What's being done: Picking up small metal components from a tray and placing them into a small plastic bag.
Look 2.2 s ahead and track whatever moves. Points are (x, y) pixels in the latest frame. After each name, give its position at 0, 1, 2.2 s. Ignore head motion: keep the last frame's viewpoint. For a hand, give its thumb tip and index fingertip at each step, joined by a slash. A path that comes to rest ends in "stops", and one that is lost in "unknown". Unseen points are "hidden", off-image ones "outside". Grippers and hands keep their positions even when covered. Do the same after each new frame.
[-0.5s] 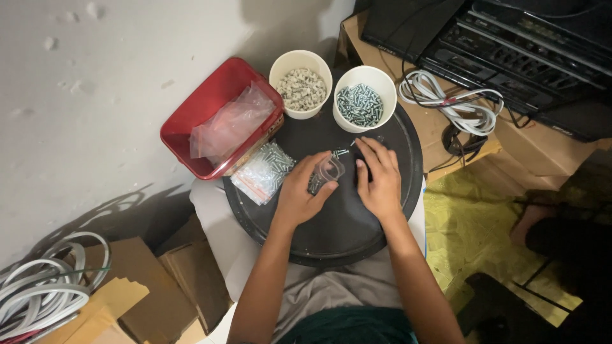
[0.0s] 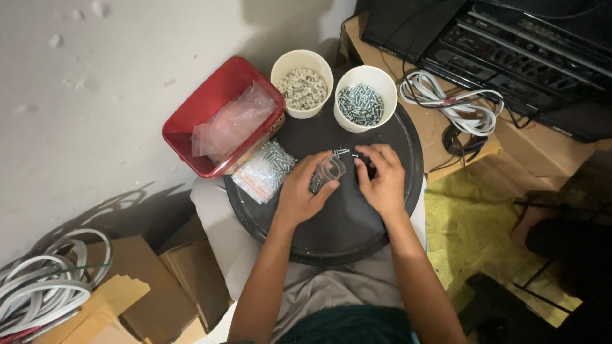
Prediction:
right hand: (359, 157)/(356, 149) (357, 166)/(352, 157) (357, 162)/(355, 163)

